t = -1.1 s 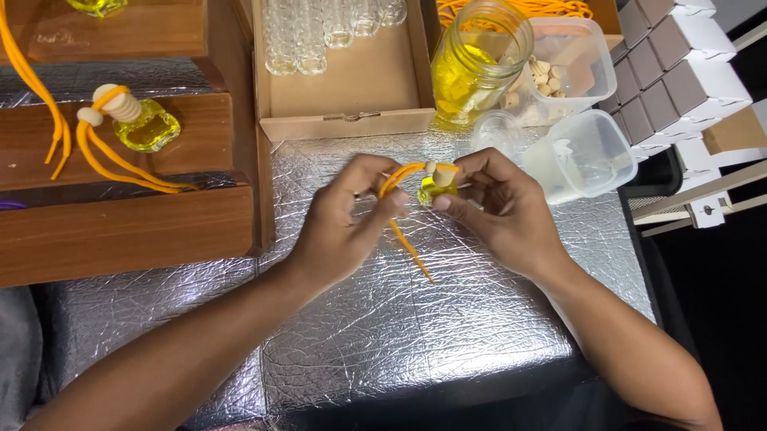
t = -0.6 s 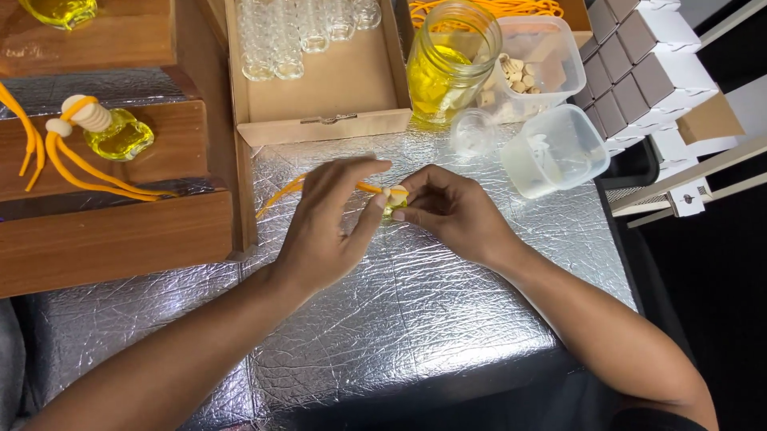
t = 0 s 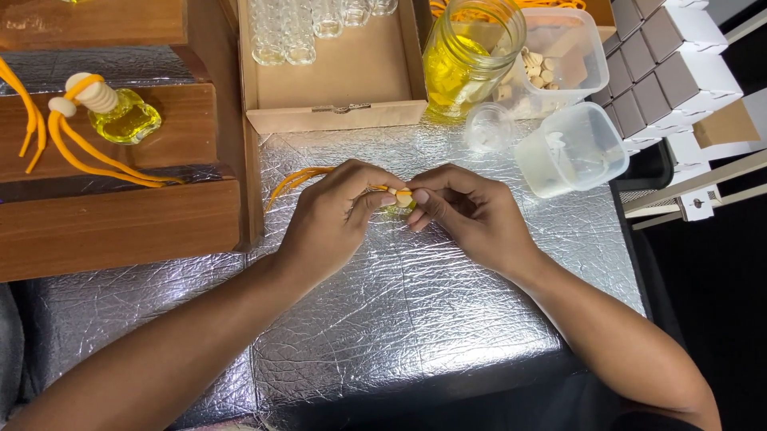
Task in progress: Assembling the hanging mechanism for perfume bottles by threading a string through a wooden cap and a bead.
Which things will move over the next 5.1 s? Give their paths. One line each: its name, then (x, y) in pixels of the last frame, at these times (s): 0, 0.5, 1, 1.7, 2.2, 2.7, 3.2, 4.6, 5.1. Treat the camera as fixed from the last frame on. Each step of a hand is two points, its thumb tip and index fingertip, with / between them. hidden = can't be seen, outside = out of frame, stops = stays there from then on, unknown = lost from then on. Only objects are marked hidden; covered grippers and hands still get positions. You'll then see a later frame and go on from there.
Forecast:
left hand: (383, 191)/(398, 187) (382, 185)/(388, 183) (383, 190)/(385, 190) (386, 195)/(386, 190) (390, 189)/(397, 186) (388, 188)/(397, 188) (380, 182)/(388, 180) (381, 198)/(375, 204) (378, 193)/(383, 201)
right hand: (418, 197)/(402, 191) (411, 212)/(410, 190) (415, 207)/(410, 189) (416, 208)/(409, 187) (423, 207)/(413, 184) (421, 205)/(414, 182) (418, 198)/(414, 178) (413, 210)/(406, 190) (413, 209)/(406, 189)

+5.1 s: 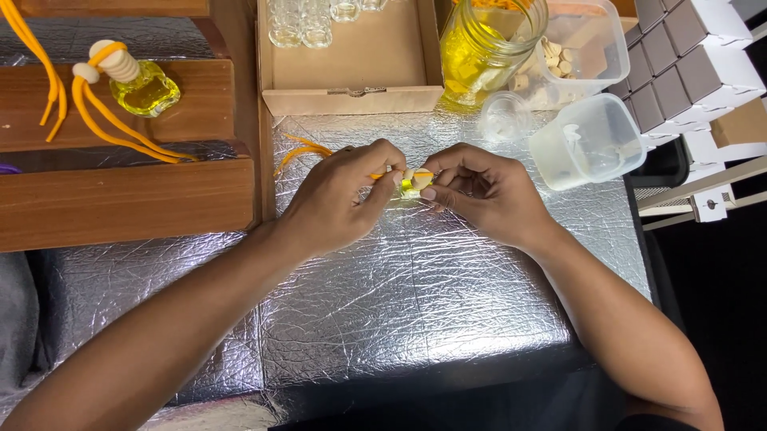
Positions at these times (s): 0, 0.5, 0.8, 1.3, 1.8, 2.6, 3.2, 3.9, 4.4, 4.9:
small yellow perfume bottle with wooden cap and orange string: (415, 186) (415, 182) (414, 177) (421, 156) (421, 158) (400, 134) (392, 126) stops
left hand: (393, 176)/(398, 184) (396, 178)/(396, 187) (396, 174)/(398, 179) (337, 126)/(345, 104) (381, 183)/(402, 156) (398, 193)/(384, 143) (392, 188)/(377, 137) stops
right hand: (427, 194)/(421, 173) (428, 191)/(422, 167) (425, 184)/(421, 163) (435, 169)/(435, 148) (441, 167)/(440, 144) (434, 161)/(415, 135) (432, 165)/(405, 133) (424, 171)/(405, 124) stops

